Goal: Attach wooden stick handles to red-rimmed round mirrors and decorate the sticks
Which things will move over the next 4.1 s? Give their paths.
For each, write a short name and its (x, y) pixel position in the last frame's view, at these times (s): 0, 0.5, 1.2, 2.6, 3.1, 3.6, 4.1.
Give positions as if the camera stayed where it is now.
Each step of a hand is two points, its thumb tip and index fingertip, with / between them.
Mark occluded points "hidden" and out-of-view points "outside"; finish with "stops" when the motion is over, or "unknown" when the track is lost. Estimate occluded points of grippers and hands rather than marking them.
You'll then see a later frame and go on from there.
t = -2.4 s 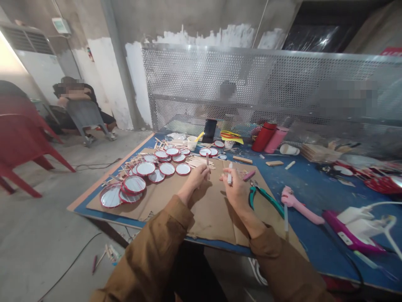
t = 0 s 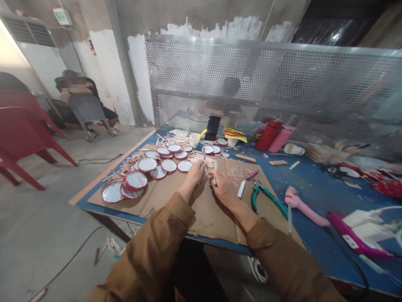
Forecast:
red-rimmed round mirror with stick handle: (205, 156) (207, 157) (206, 158) (210, 161) (213, 164) stops
small white glue bottle: (215, 177) (217, 177) (222, 178) (226, 171) (228, 181) (223, 183) (223, 184)
left hand: (206, 164)/(206, 169) (207, 166)/(208, 172) (207, 166)/(207, 171) (211, 171)/(210, 174) (213, 176)/(211, 179) stops
right hand: (213, 179)/(207, 175) (215, 181)/(210, 178) (218, 179)/(214, 179) (217, 166)/(219, 168) (220, 174)/(217, 175) (215, 176)/(212, 179) (215, 175)/(211, 178)

